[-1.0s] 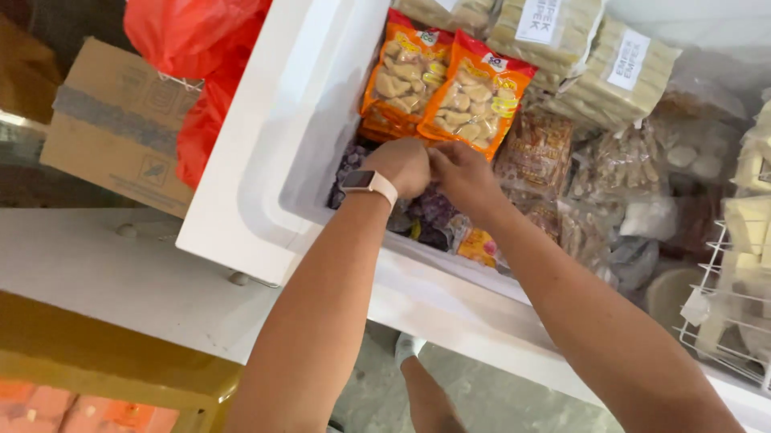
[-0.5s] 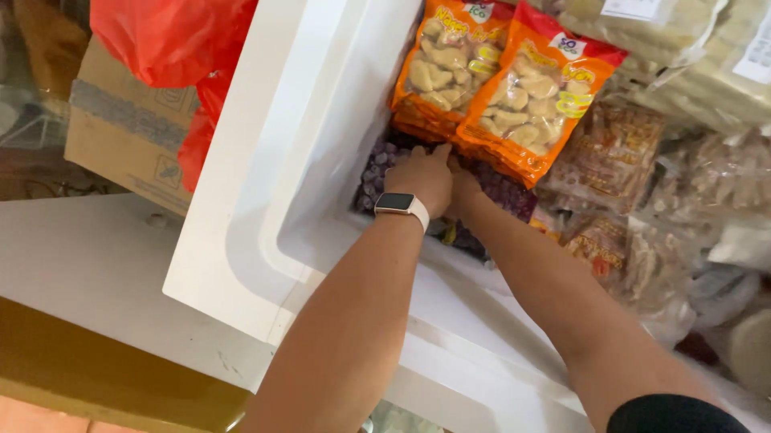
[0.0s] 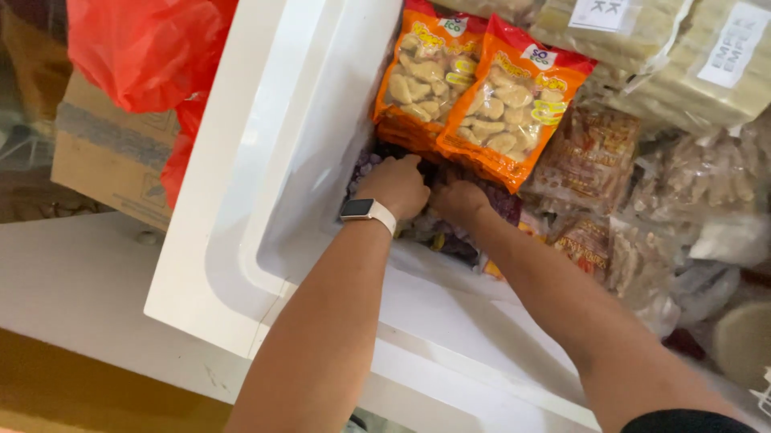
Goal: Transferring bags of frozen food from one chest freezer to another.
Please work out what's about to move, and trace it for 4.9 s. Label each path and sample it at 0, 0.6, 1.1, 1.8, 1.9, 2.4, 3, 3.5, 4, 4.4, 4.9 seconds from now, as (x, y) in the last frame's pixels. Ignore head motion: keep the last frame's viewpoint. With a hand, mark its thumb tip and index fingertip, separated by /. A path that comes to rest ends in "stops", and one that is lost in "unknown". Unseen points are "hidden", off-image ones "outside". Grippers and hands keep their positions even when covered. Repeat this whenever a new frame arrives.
purple and yellow frozen food bag: (436, 223) (497, 215) outside outside outside (140, 432) (159, 424) outside stops
left hand: (423, 192)/(410, 166) (487, 152)/(464, 160) outside outside outside outside (161, 427)/(152, 425) outside outside (416, 258)/(409, 257) (489, 225)/(482, 222)
right hand: (442, 205)/(435, 191) (556, 170)/(499, 153) (168, 328)/(212, 305) outside outside (158, 430)/(155, 400) (153, 420)/(155, 396) outside (166, 427)/(181, 410) (431, 240)/(426, 236) (501, 216)/(502, 213)

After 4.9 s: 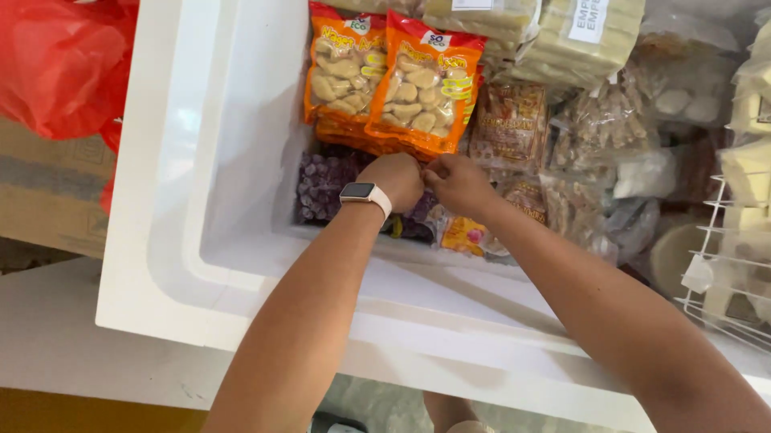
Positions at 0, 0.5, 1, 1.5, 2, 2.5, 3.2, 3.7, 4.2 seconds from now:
purple and yellow frozen food bag: (424, 212) (420, 187) (422, 203) (419, 195) (402, 230) outside outside outside outside
left hand: (415, 185)/(411, 185) (420, 197)/(417, 166) (420, 187)/(407, 162) (427, 152)/(417, 175) (351, 280)/(371, 256) outside outside outside outside
right hand: (426, 175)/(428, 174) (422, 214)/(433, 179) (410, 216)/(420, 199) (436, 219)/(440, 194) (417, 320)/(450, 268) outside outside outside/(229, 422) outside/(224, 419)

